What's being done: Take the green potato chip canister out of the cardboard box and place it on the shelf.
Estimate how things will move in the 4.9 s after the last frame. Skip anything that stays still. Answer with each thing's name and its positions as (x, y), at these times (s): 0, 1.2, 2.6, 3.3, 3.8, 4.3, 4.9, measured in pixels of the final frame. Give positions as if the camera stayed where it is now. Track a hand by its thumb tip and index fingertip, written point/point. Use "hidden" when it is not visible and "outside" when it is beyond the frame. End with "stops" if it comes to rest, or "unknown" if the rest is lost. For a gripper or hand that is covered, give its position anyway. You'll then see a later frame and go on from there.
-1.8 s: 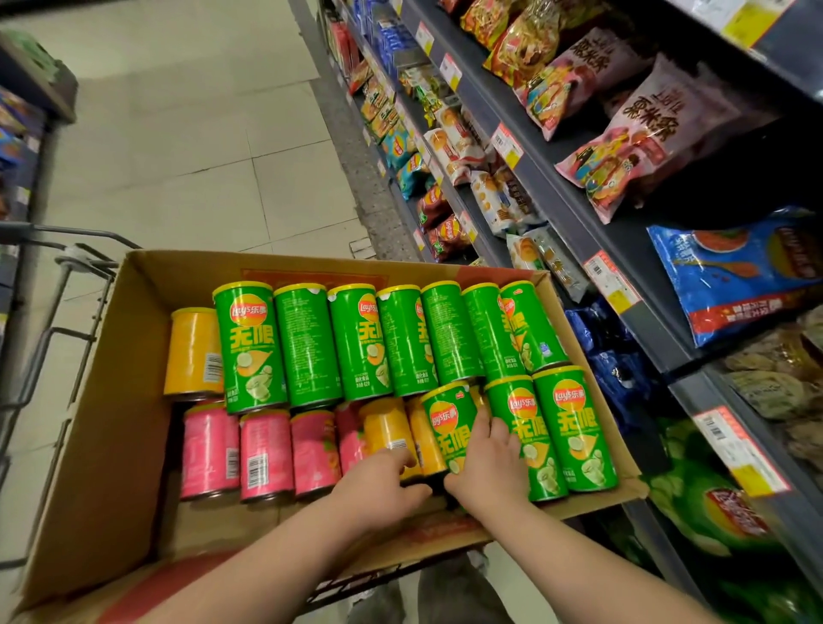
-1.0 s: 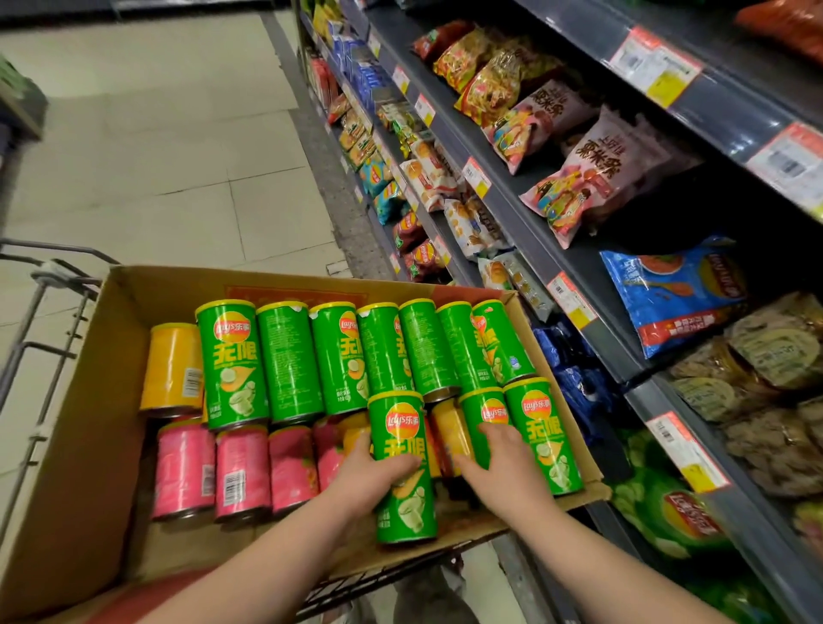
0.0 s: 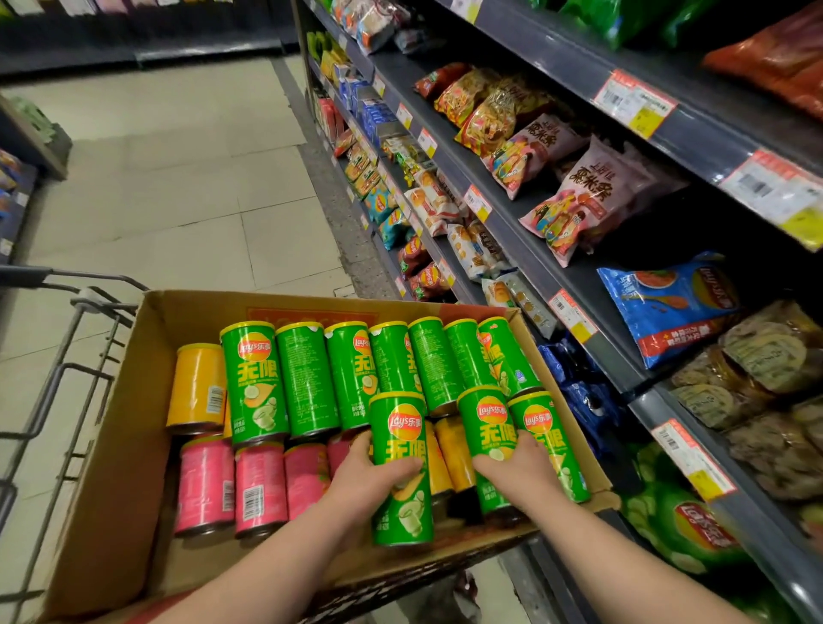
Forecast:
green Lay's chip canister: (400, 468) (613, 537) hidden hidden hidden hidden hidden
green Lay's chip canister: (492, 448) (720, 526) hidden hidden hidden hidden hidden
left hand: (425, 460)/(393, 433) (671, 555)/(587, 428) unknown
right hand: (471, 461)/(512, 433) (676, 527)/(758, 491) unknown

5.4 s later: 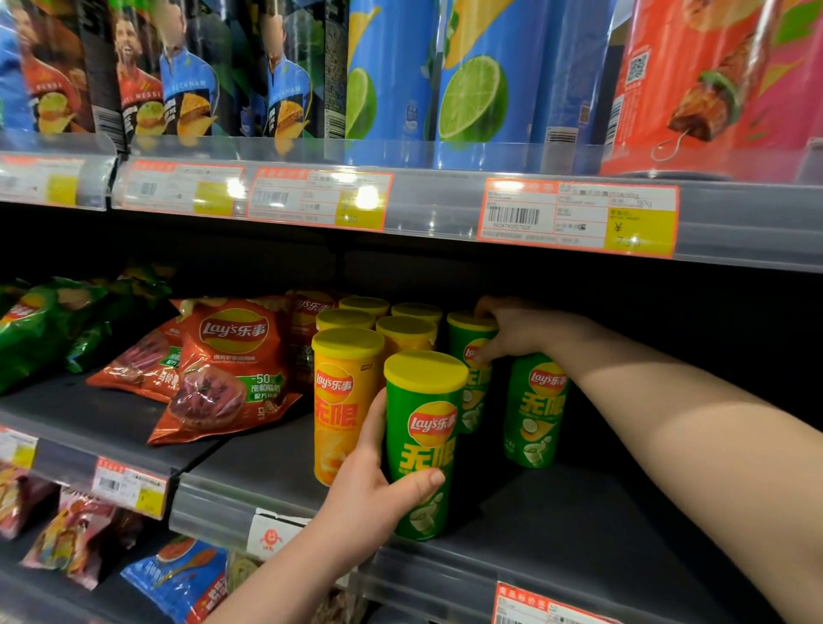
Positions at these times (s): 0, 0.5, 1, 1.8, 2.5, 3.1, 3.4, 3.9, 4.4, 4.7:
green Lay's chip canister: (422, 445) (424, 444) (442, 442) (471, 397) (467, 376) (467, 371) (467, 371) (467, 371) (467, 371) hidden
green Lay's chip canister: (535, 404) (532, 384) (531, 373) (531, 373) (531, 373) (531, 373) (531, 373) (531, 373) hidden hidden
green Lay's chip canister: (469, 373) (474, 313) (474, 313) (474, 313) (474, 313) (474, 313) (474, 313) hidden hidden hidden
left hand: (450, 473)/(400, 386) (445, 469)/(400, 389) (456, 465)/(421, 390) (449, 514)/(425, 494) (450, 527)/(422, 538) (447, 511)/(428, 491) (437, 521)/(404, 537) outside outside outside
right hand: (470, 355)/(475, 314) (527, 365)/(525, 317) (486, 427)/(474, 366) (454, 441)/(484, 399) (454, 409)/(486, 389) (465, 429)/(484, 403) (447, 484)/(447, 451) outside/(341, 606) outside outside

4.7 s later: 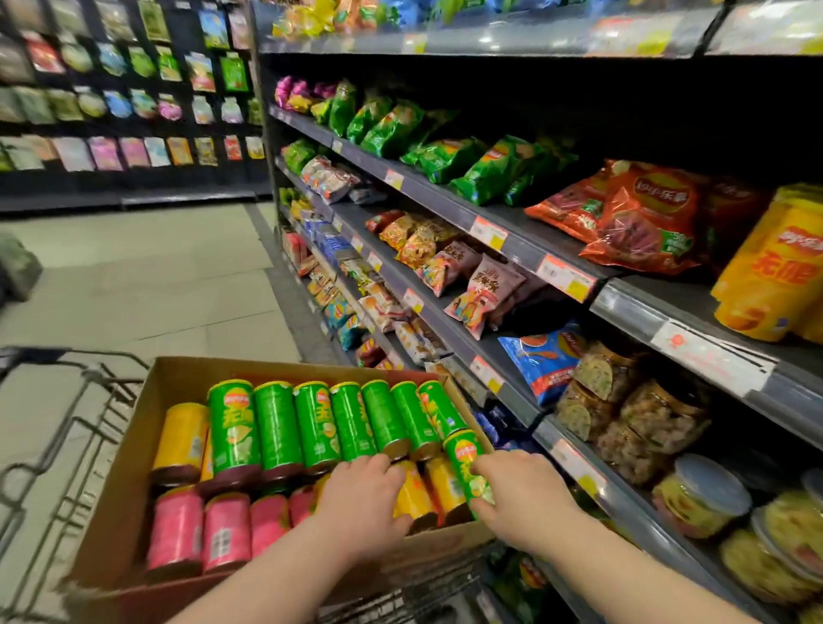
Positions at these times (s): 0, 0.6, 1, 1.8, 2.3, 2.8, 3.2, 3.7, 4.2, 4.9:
green Lay's chip canister: (471, 468) (471, 468) (471, 468) (467, 473) (430, 469) (335, 459) (202, 478) (177, 492) (188, 473) (338, 431)
green Lay's chip canister: (234, 431) (234, 431) (234, 431) (234, 431) (234, 431) (234, 431) (234, 431) (217, 426) (242, 416) (387, 411)
left hand: (411, 511)/(399, 473) (346, 535)/(344, 499) (363, 487)/(353, 473) (381, 491)/(371, 474) (394, 479)/(380, 459) (342, 435)/(335, 454) (220, 452)/(186, 464) (190, 465)/(143, 474) (198, 454)/(165, 454) (351, 413)/(330, 398)
right hand: (466, 488)/(471, 463) (443, 511)/(449, 488) (472, 479)/(479, 463) (460, 490)/(486, 465) (424, 479)/(446, 460) (324, 480)/(349, 451) (254, 451)/(269, 433) (199, 456)/(237, 424) (221, 445)/(252, 414) (370, 436)/(398, 398)

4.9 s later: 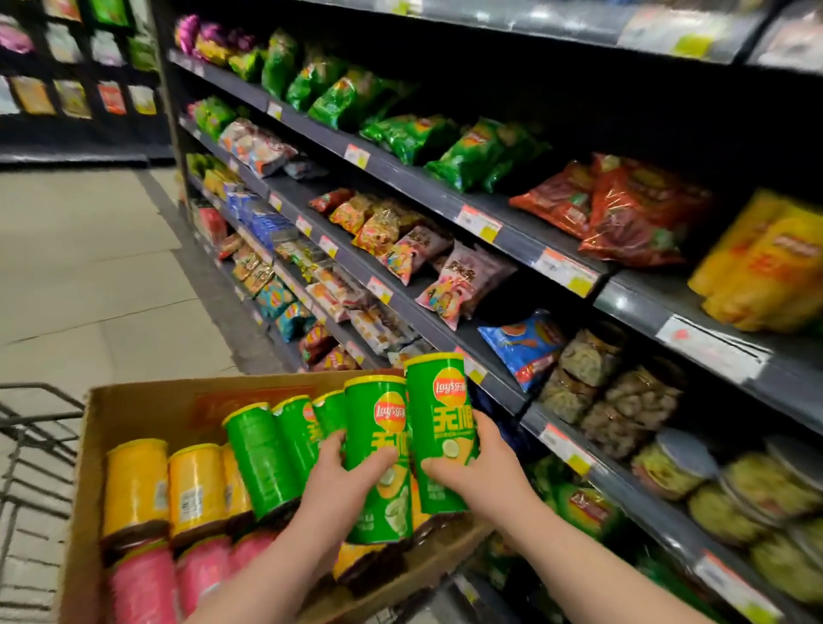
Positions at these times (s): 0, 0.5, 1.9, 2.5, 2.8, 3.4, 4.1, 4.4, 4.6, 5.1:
green Lay's chip canister: (378, 458) (599, 420) outside outside outside outside outside stops
green Lay's chip canister: (441, 432) (685, 414) outside outside outside outside outside outside outside outside
left hand: (404, 440)/(354, 418) (622, 414)/(574, 383) outside outside outside outside outside outside outside outside/(819, 356)
right hand: (425, 462)/(445, 415) (649, 437)/(690, 395) outside outside outside outside outside outside outside outside

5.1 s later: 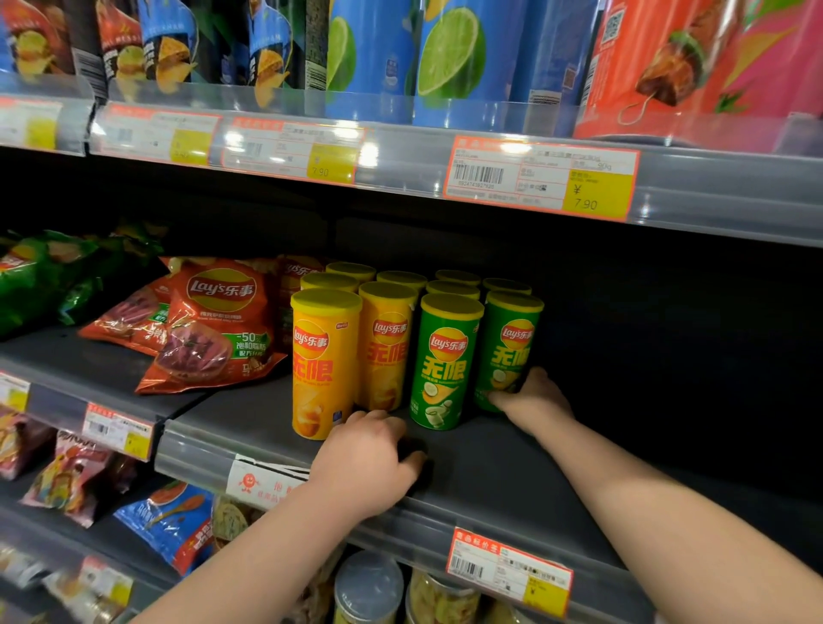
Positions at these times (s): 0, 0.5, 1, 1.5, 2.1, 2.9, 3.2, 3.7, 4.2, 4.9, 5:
left hand: (427, 443)/(406, 433) (426, 458)/(398, 460) (351, 604)/(315, 567) outside unknown
right hand: (480, 390)/(521, 379) (456, 462)/(465, 433) (340, 598)/(344, 541) outside unknown

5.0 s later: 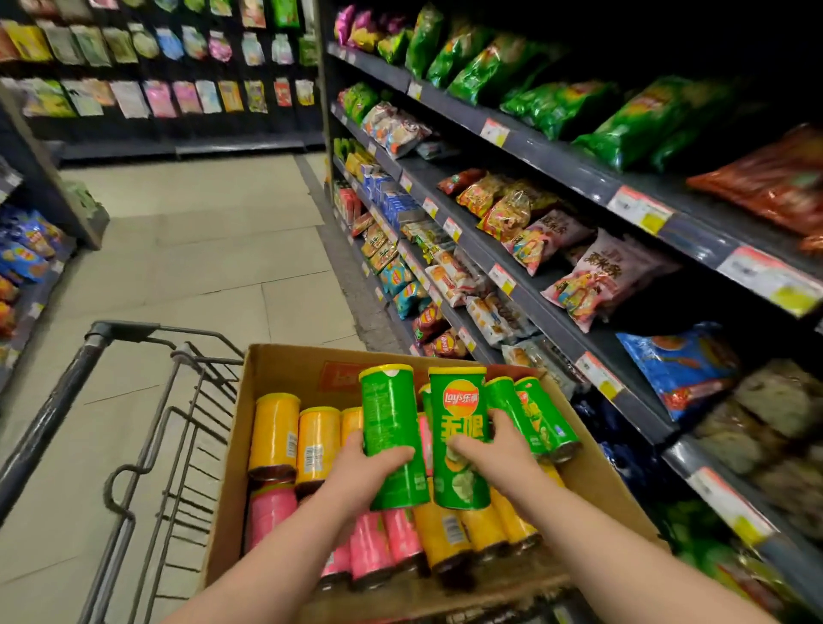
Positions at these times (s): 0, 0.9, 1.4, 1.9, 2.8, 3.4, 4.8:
green Lay's chip canister: (393, 436) (818, 537) outside outside outside outside outside
green Lay's chip canister: (459, 437) outside outside outside outside outside outside
left hand: (412, 452)/(391, 433) outside/(811, 528) outside outside outside outside outside
right hand: (449, 441)/(482, 406) outside outside outside outside outside outside

